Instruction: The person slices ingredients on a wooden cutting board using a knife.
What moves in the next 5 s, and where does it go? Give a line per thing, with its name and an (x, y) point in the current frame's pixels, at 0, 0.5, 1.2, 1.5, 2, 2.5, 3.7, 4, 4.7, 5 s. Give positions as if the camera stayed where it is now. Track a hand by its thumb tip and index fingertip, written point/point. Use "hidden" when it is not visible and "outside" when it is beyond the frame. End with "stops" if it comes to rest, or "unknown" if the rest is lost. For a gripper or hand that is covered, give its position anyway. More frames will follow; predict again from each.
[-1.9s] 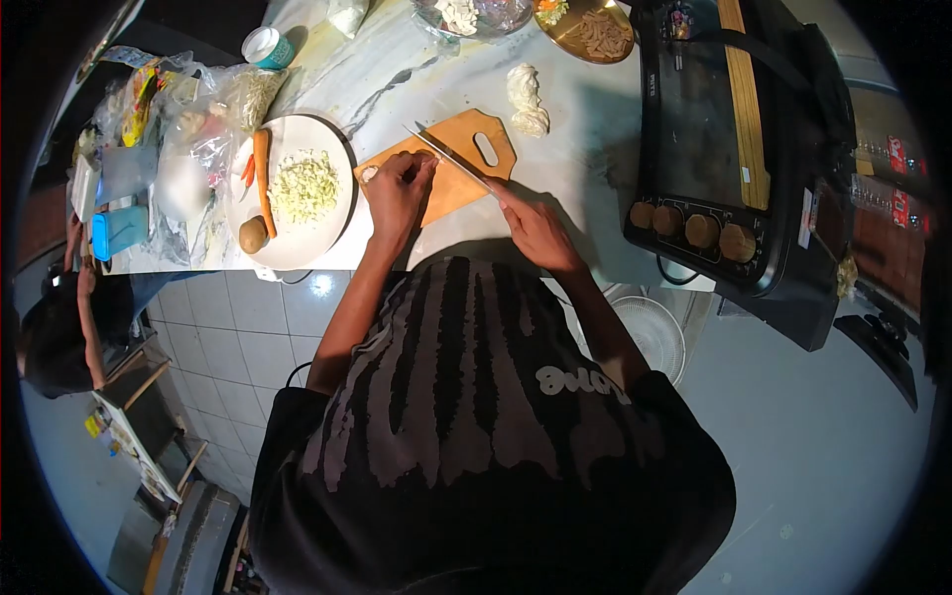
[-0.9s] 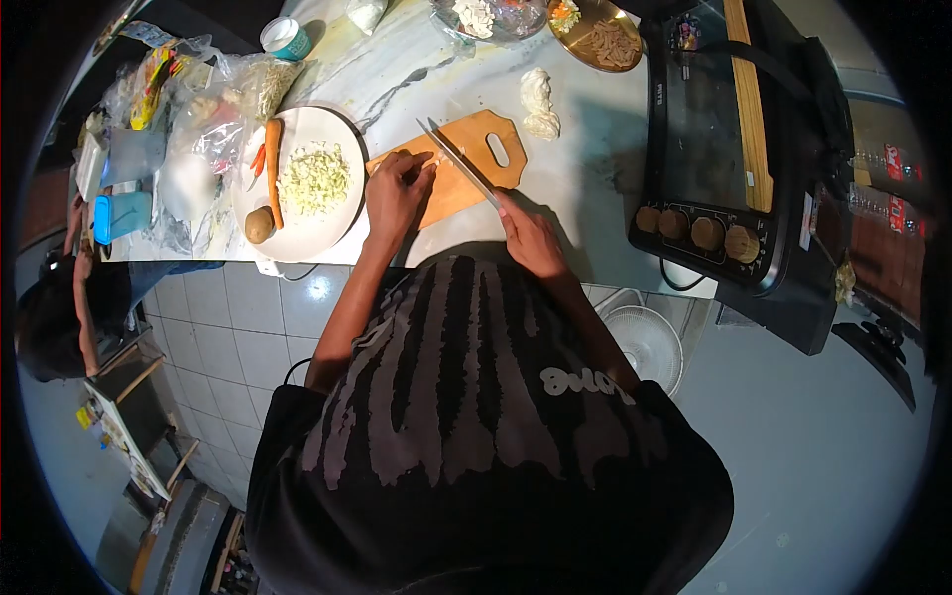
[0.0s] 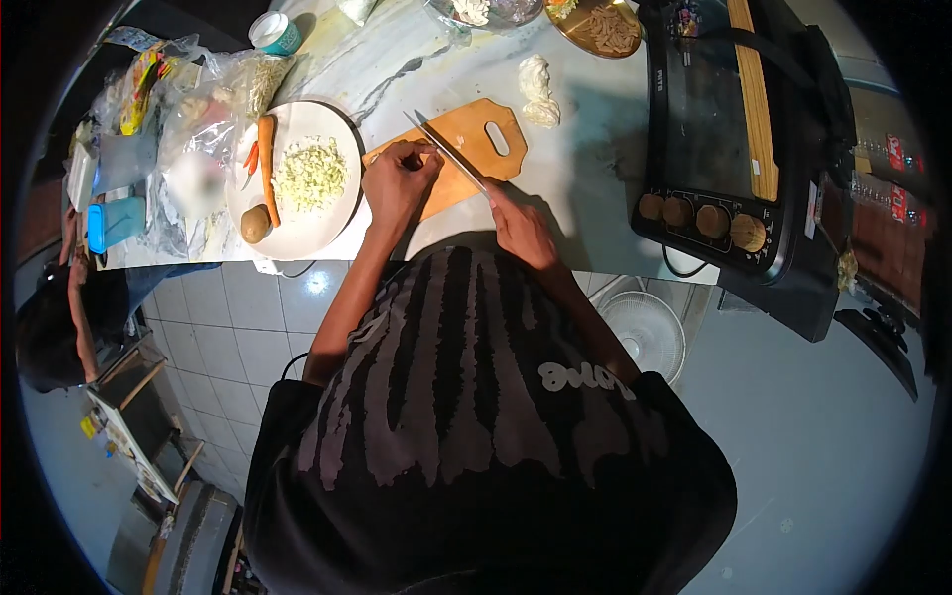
large kitchen knife: (466, 167) (465, 170) (466, 166) (464, 167) (471, 181) (477, 174) (471, 169) (467, 163) (490, 180) (480, 188)
pinch of chopped cabbage bits: hidden hidden hidden hidden (434, 149) hidden (435, 150) (440, 153) (410, 151) (397, 150)
left hand: (438, 154)/(427, 148) (437, 152)/(427, 151) (440, 154)/(427, 151) (438, 153)/(426, 151) (435, 156)/(424, 141) (447, 175)/(446, 147) (433, 158)/(427, 141) (433, 144)/(441, 150) (433, 157)/(443, 115) (433, 161)/(450, 110)
right hand: (491, 204)/(484, 176) (492, 207)/(486, 178) (493, 195)/(486, 177) (492, 206)/(484, 178) (494, 205)/(487, 192) (501, 202)/(494, 185) (491, 190)/(479, 172) (488, 190)/(479, 172) (506, 213)/(508, 188) (494, 218)/(499, 195)

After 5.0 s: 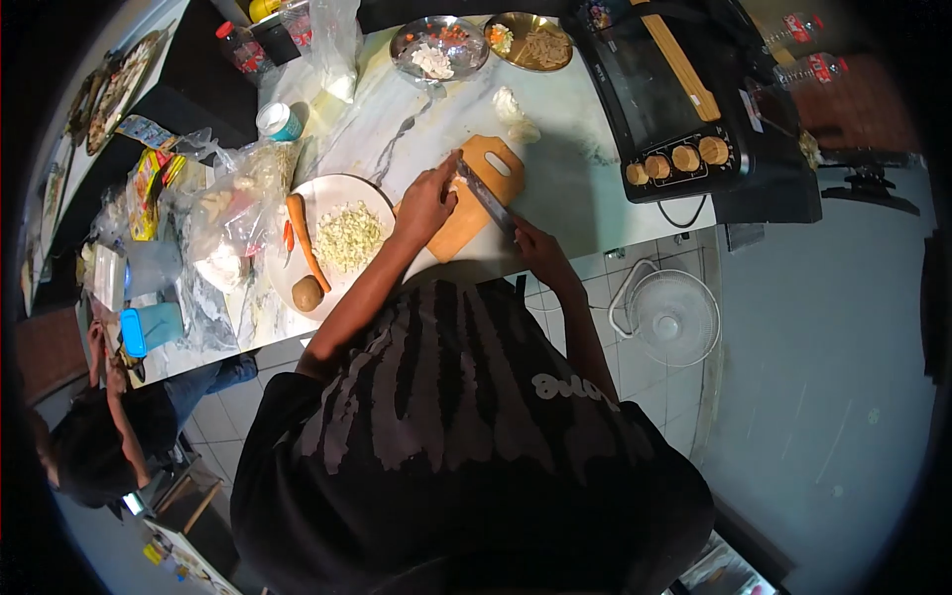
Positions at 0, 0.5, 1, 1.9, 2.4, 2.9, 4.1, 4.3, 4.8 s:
large kitchen knife: (497, 210) (445, 234) (403, 254) (398, 237) (411, 249) (461, 252) (527, 144) (538, 112) (527, 82)
long pale cabbage leaf piece: (506, 106) (506, 106) (506, 106) (506, 106) (506, 106) (506, 106) (506, 106) (514, 115) (456, 110)
pinch of chopped cabbage bits: (422, 194) (403, 198) (342, 239) hidden hidden hidden hidden hidden hidden
left hand: (454, 195)/(454, 150) (400, 203)/(401, 192) (342, 243)/(335, 236) (320, 227)/(320, 242) (373, 217)/(396, 245) (427, 222)/(448, 251) (501, 133)/(488, 124) (509, 116)/(520, 86) (477, 107)/(475, 80)
right hand: (517, 230)/(513, 211) (470, 243)/(463, 230) (425, 253)/(412, 249) (425, 239)/(410, 233) (521, 272)/(502, 273) (760, 451)/(770, 431) (530, 177)/(534, 186) (525, 158)/(542, 150) (508, 127)/(526, 114)

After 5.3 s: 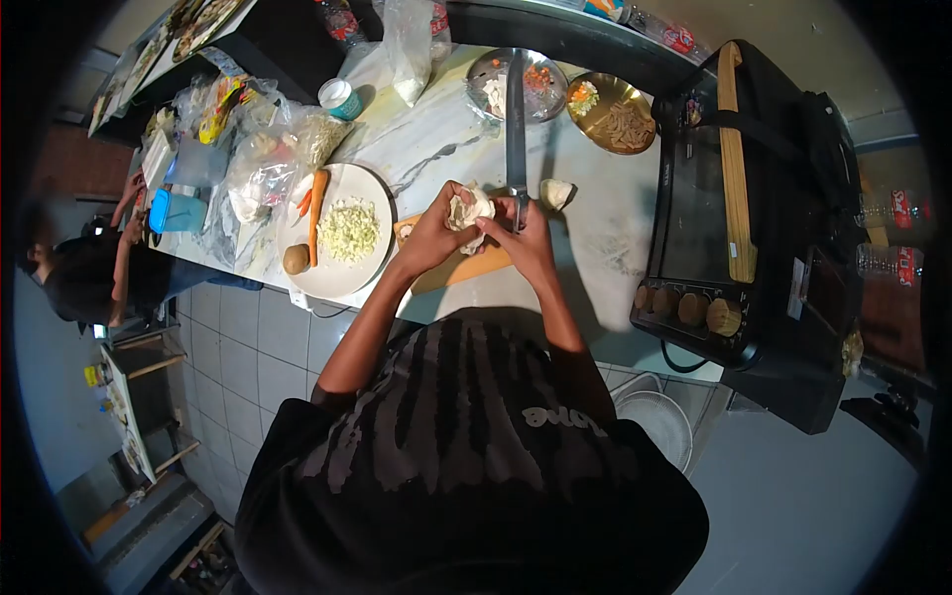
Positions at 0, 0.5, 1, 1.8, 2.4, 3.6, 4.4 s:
large kitchen knife: (516, 156) (500, 189) (487, 187) (518, 212) (467, 241) (474, 242) (516, 248)
long pale cabbage leaf piece: (469, 213) (456, 236) (421, 217) (447, 223) (443, 247) stops
left hand: (483, 223)/(469, 200) (458, 233)/(457, 231) (413, 200)/(430, 194) (444, 234)/(440, 194) (440, 227)/(438, 219) stops
right hand: (477, 216)/(494, 211) (469, 226)/(484, 229) (467, 227)/(474, 229) (518, 243)/(514, 231) (480, 286)/(479, 257) (503, 282)/(489, 249) (540, 276)/(541, 272)

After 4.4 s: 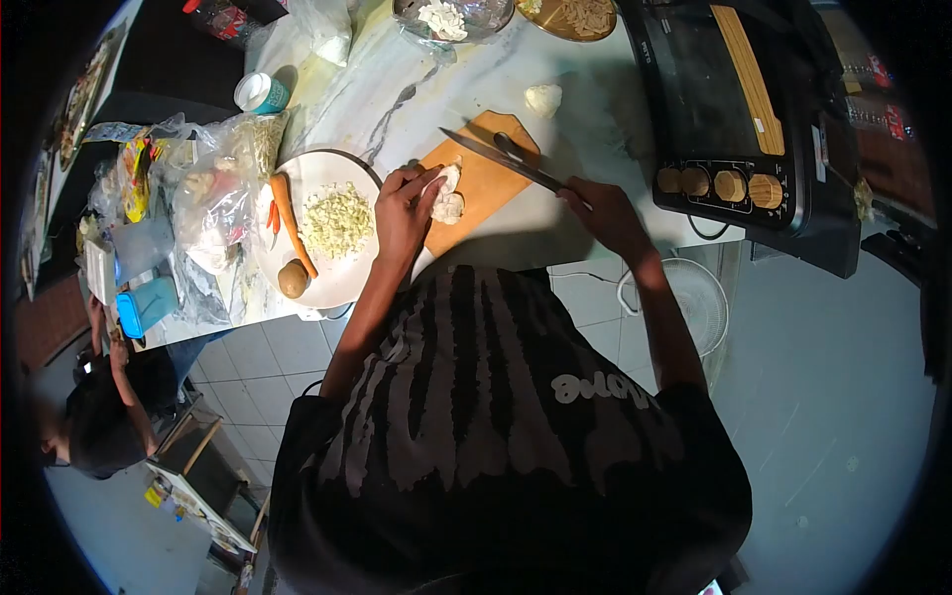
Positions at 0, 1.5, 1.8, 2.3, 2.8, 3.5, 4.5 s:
large kitchen knife: (527, 170) (501, 194) (502, 191) (501, 193) (515, 203) (471, 205) (451, 196)
long pale cabbage leaf piece: (448, 196) (432, 203) stops
right hand: (564, 191)/(561, 186) (570, 230)/(524, 195) (574, 225)/(525, 191) (572, 227)/(520, 191) (576, 243)/(540, 205) (502, 248)/(484, 197) (477, 249)/(464, 192)

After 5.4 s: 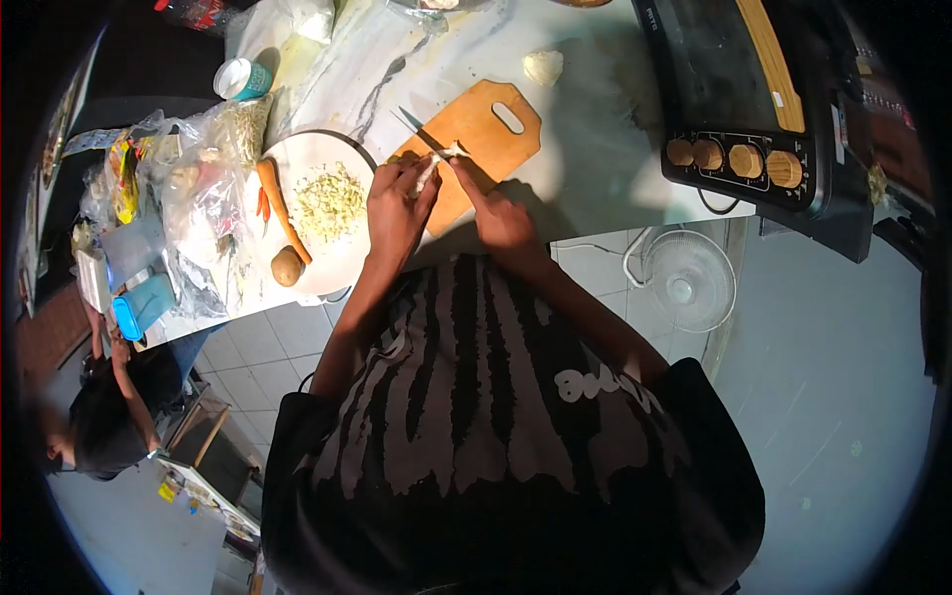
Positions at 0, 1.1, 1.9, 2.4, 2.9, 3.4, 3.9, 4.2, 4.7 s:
large kitchen knife: (449, 161) (455, 169) (457, 171) (436, 148) (407, 242) (427, 263) (433, 268) (434, 266) (457, 184)
long pale cabbage leaf piece: (427, 173) (427, 184) (411, 183) (403, 183) (396, 201) (407, 226) (397, 236) (398, 242) (415, 254)
left hand: (431, 174)/(426, 151) (434, 189)/(436, 169) (402, 172)/(402, 165) (415, 170)/(418, 164) (402, 192)/(393, 162) (420, 228)/(436, 207) (428, 236)/(439, 210) (430, 248)/(438, 213) (438, 245)/(440, 221)
right hand: (482, 208)/(461, 157) (495, 206)/(470, 167) (495, 206)/(467, 165) (462, 179)/(453, 170) (442, 258)/(454, 209) (464, 280)/(423, 169) (472, 297)/(431, 224) (475, 290)/(437, 225) (492, 220)/(466, 167)

